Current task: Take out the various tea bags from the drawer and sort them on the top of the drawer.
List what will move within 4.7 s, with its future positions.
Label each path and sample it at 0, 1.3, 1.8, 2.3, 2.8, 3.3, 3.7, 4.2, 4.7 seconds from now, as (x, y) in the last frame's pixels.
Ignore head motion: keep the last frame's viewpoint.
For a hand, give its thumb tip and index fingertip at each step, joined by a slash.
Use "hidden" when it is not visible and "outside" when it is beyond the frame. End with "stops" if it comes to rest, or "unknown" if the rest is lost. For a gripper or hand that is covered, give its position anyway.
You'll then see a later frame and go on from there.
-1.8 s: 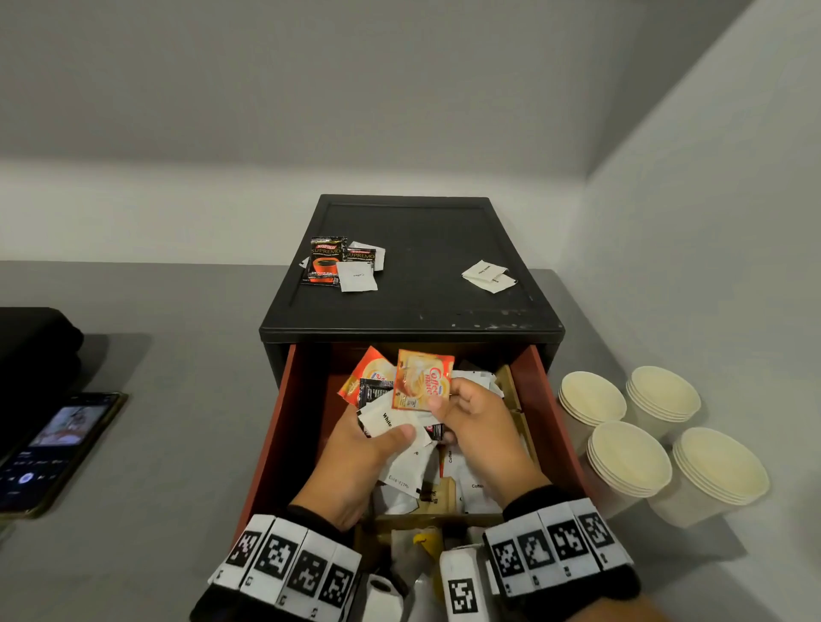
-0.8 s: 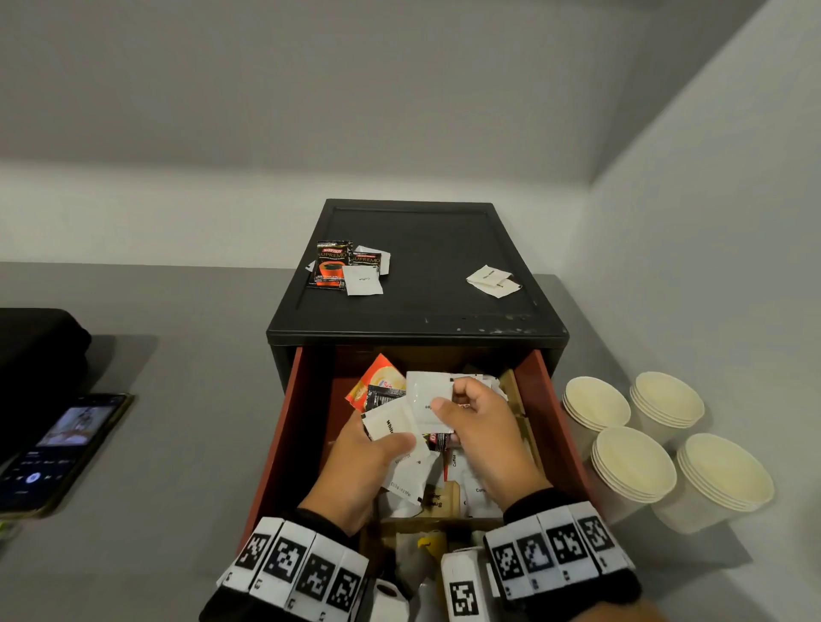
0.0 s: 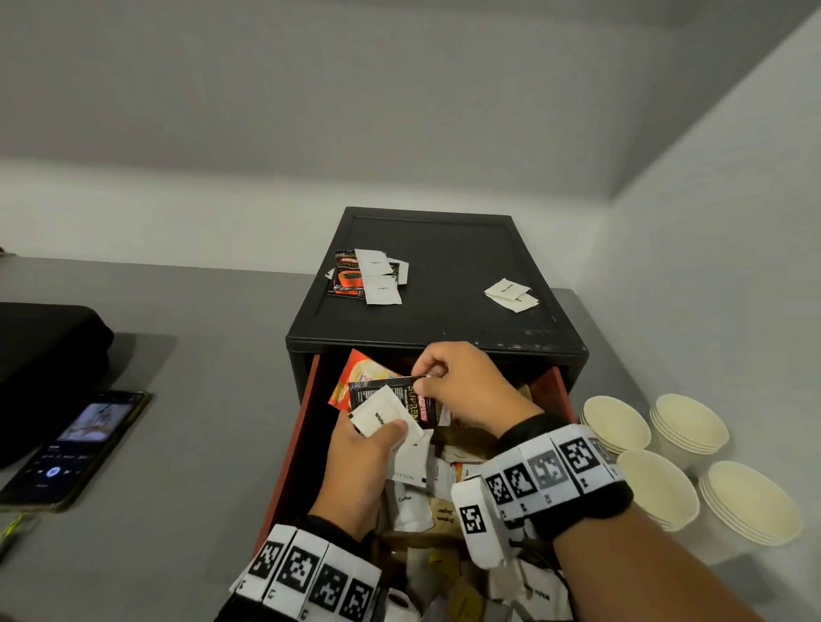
black and orange coffee sachet: (400, 396) (378, 293) stops
orange creamer sachet: (359, 376) (459, 401) (485, 404) (485, 404) (485, 404) (485, 404) hidden hidden hidden
orange creamer sachet: hidden (393, 394) (412, 404) (410, 404) (397, 401) (400, 400) (462, 400) hidden hidden
white creamer sachet: hidden hidden hidden (458, 391) (461, 392) (487, 393) hidden hidden hidden
white sugar sachet: (381, 414) (378, 416) (391, 422) (388, 422) (380, 419) (386, 421) (400, 434) (402, 429) (437, 419)
left hand: (400, 423)/(393, 396) (399, 425)/(395, 396) (415, 434)/(417, 405) (414, 435)/(416, 409) (402, 430)/(398, 400) (411, 436)/(408, 405) (422, 456)/(424, 405) (416, 458)/(416, 395) (435, 459)/(431, 409)
right hand: (412, 380)/(407, 376) (474, 402)/(467, 400) (432, 420)/(424, 423) (479, 399)/(468, 394) (483, 397)/(473, 391) (476, 401)/(483, 384) (485, 400)/(478, 388) (417, 430)/(421, 410) (448, 403)/(447, 418)

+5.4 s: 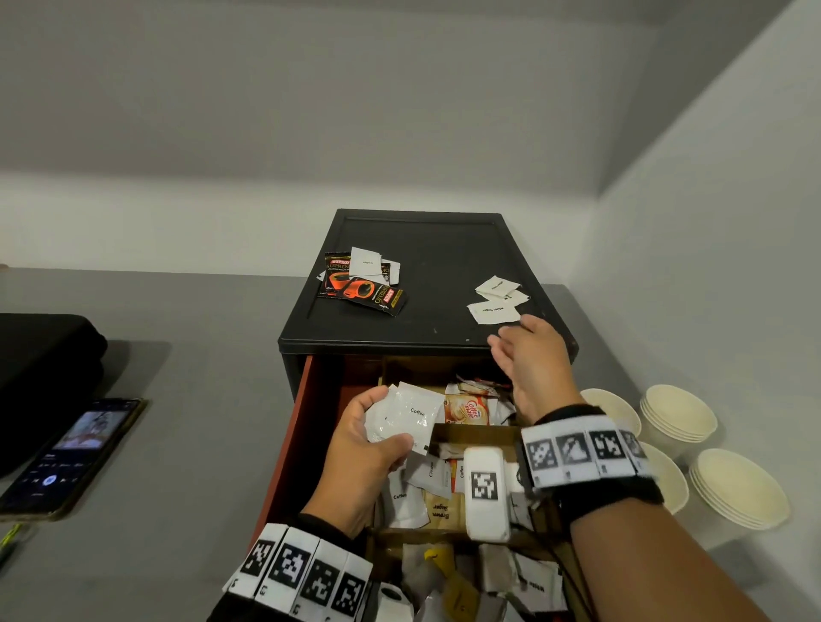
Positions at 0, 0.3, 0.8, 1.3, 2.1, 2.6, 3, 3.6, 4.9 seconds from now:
white coffee sachet: (413, 413) (425, 413) (414, 333) (396, 308) stops
white coffee sachet: (384, 418) (386, 415) (382, 412) (397, 406) (409, 282) stops
bunch of mixed sachets: hidden hidden hidden hidden (458, 484) (454, 485) (449, 488) (445, 482) (465, 442)
brown sugar sachet: (443, 512) (443, 512) (443, 512) (443, 512) (443, 512) (443, 512) (456, 507) (447, 507) (481, 461)
left hand: (412, 438)/(392, 389) (408, 432)/(391, 387) (398, 441)/(376, 398) (397, 426)/(374, 383) (469, 499)/(446, 469) (459, 485)/(431, 448) (441, 452)/(432, 439) (466, 463)/(437, 450) (380, 401)/(394, 390)
right hand: (499, 329)/(512, 311) (430, 403)/(426, 407) (435, 337)/(427, 335) (405, 391)/(393, 389) (472, 443)/(467, 439) (457, 482)/(470, 464) (465, 472)/(486, 438) (433, 476)/(453, 433) (455, 451)/(459, 420)

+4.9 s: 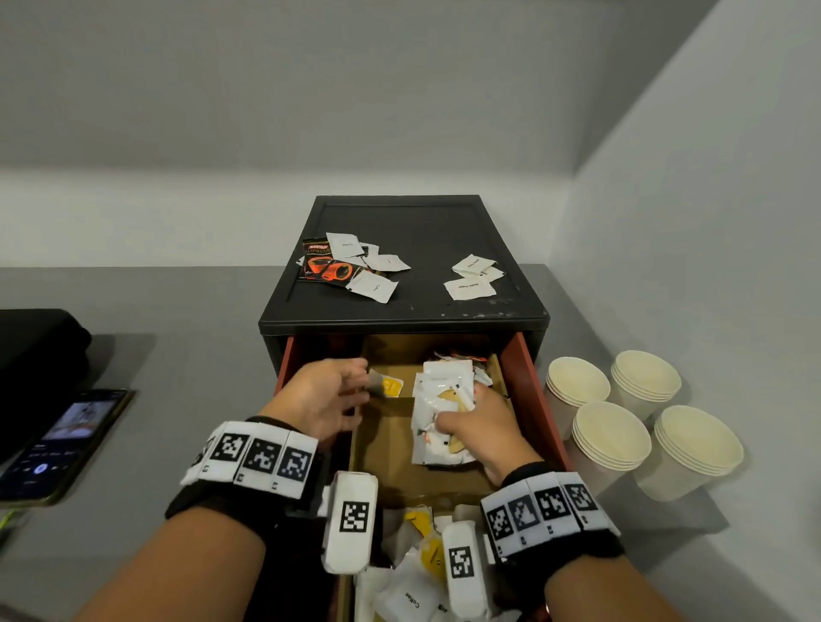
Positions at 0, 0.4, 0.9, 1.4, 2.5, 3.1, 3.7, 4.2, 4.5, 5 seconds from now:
bunch of mixed sachets: (443, 410) (427, 406) (411, 422) (408, 416) (379, 396) (353, 388) (375, 397) (366, 392) (373, 391) (378, 390)
white coffee sachet: hidden hidden hidden hidden (458, 351) (358, 279) stops
brown sugar sachet: (453, 423) (443, 418) (423, 426) (415, 425) (376, 388) (350, 377) (386, 385) (470, 279) (477, 273) (477, 273)
white sugar sachet: hidden hidden hidden hidden hidden hidden hidden (357, 386) (368, 386) (415, 323)
white creamer sachet: (448, 376) (432, 363) (405, 385) (401, 382) (350, 363) (320, 363) (351, 366) (336, 360) (349, 357) (349, 353)
left hand: (360, 376)/(374, 365) (409, 381)/(434, 398) (419, 409)/(419, 384) (411, 402)/(421, 383) (386, 390)/(364, 359) (358, 385)/(333, 357) (388, 396)/(367, 364) (369, 392)/(346, 359) (385, 397)/(363, 360) (388, 395)/(366, 357)
right hand: (433, 420)/(437, 391) (415, 420)/(411, 382) (396, 446)/(388, 399) (382, 443)/(389, 379) (457, 345)/(460, 327) (408, 292)/(406, 257) (392, 382)/(394, 386) (470, 289)/(471, 279) (380, 382)/(385, 366) (440, 309)/(429, 310)

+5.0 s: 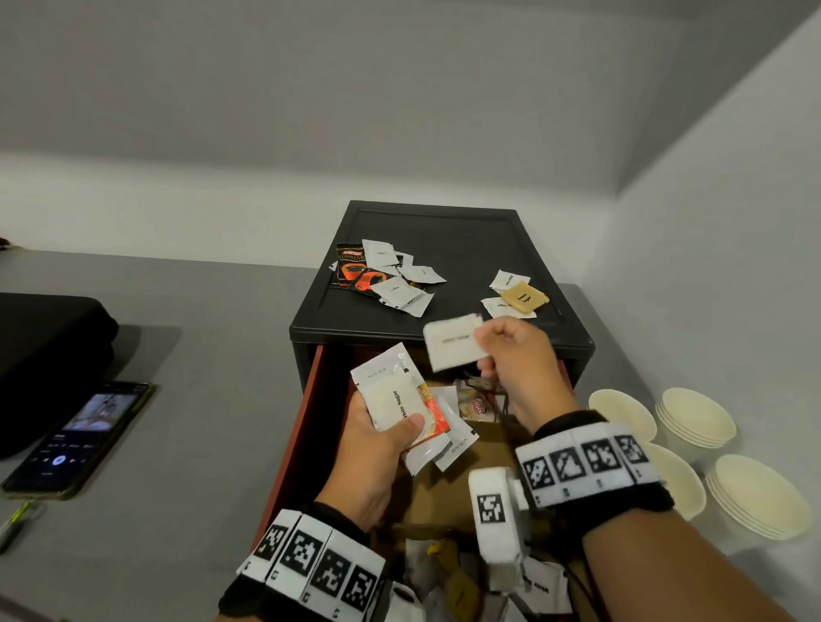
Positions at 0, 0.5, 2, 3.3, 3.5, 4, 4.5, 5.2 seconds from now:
bunch of mixed sachets: (410, 410) (416, 419) (425, 433) (407, 452) (403, 452) (409, 451) (430, 443) (425, 434)
white sugar sachet: (454, 342) (492, 302) (492, 302) hidden hidden hidden hidden hidden
white sugar sachet: (395, 401) (399, 400) (500, 298) stops
white creamer sachet: (382, 368) (390, 369) (482, 393) hidden hidden hidden hidden hidden
orange creamer sachet: (432, 413) (441, 433) (415, 419) (391, 426) (386, 427) (393, 424) (429, 407) (519, 389)
left hand: (420, 417)/(399, 374) (427, 423)/(406, 376) (423, 423)/(406, 390) (402, 441)/(387, 406) (399, 440)/(384, 404) (404, 435)/(387, 401) (419, 443)/(416, 395) (421, 439)/(405, 396)
right hand: (481, 330)/(470, 330) (400, 394)/(405, 372) (499, 388)/(489, 386) (400, 415)/(406, 422) (407, 406)/(430, 397) (440, 403)/(447, 404) (428, 420)/(428, 397) (514, 394)/(529, 382)

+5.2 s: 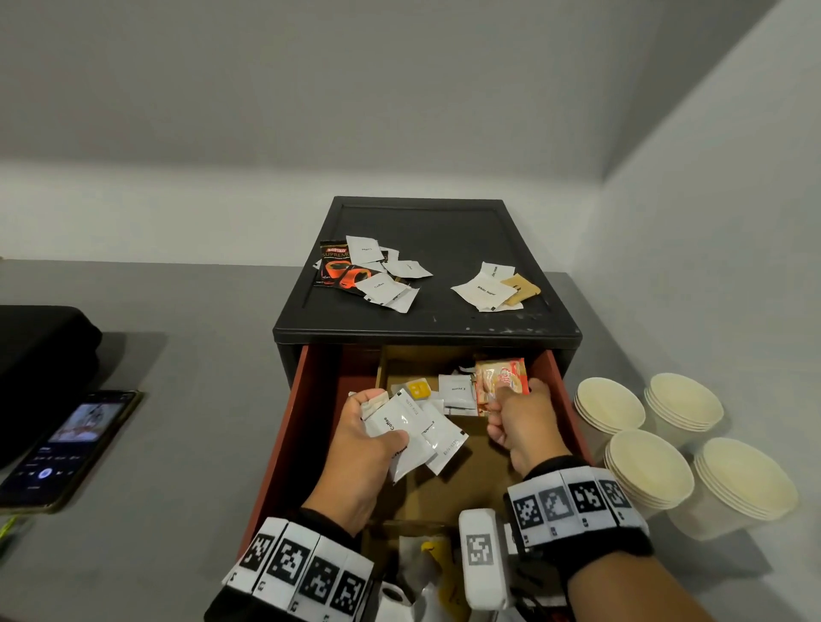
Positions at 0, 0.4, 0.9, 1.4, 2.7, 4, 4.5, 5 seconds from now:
bunch of mixed sachets: (413, 431) (414, 440) (391, 422) (387, 416) (375, 408) (379, 409) (372, 403) (371, 401)
orange creamer sachet: (502, 382) (478, 383) (478, 383) (478, 383) (478, 383) hidden hidden hidden
white coffee sachet: (402, 423) (406, 424) (409, 309) (356, 302) stops
white coffee sachet: hidden hidden (378, 422) (376, 412) (368, 284) stops
white creamer sachet: hidden hidden hidden (416, 427) (387, 408) (457, 390) hidden hidden
white creamer sachet: hidden hidden hidden hidden hidden (405, 410) (437, 381) (426, 334)
left hand: (409, 435)/(392, 393) (425, 438)/(401, 397) (382, 421)/(366, 386) (373, 397)/(359, 382) (377, 396)/(358, 374) (379, 405)/(361, 380) (370, 401)/(356, 378) (371, 403)/(353, 381)
right hand: (502, 386)/(517, 374) (407, 415)/(409, 417) (430, 308)/(420, 311) (388, 384)/(400, 359) (386, 429)/(388, 382) (454, 388)/(459, 367) (448, 388)/(444, 363) (454, 334)/(444, 316)

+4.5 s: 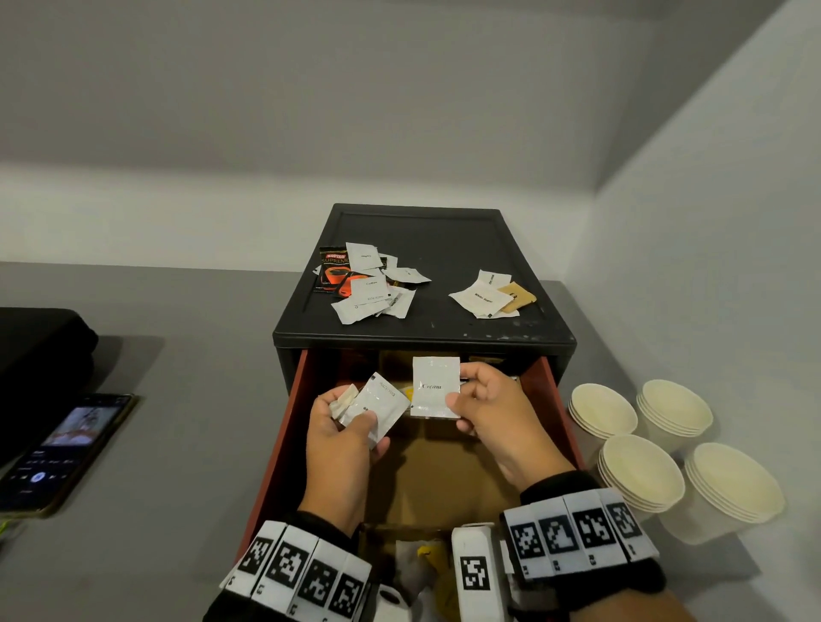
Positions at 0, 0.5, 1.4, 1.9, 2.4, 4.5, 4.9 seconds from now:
white creamer sachet: (436, 386) (426, 340) (463, 397) hidden hidden hidden hidden
white coffee sachet: (377, 407) (376, 406) (378, 411) (404, 417) (410, 262) hidden hidden
left hand: (370, 406)/(357, 383) (371, 408)/(354, 385) (372, 420)/(357, 391) (389, 413)/(380, 391) (372, 403)/(372, 387) unknown
right hand: (447, 394)/(443, 369) (453, 340)/(444, 323) (485, 418)/(467, 399) (419, 405)/(415, 402) (423, 288)/(430, 259) (454, 424)/(449, 421) (449, 411)/(445, 408)

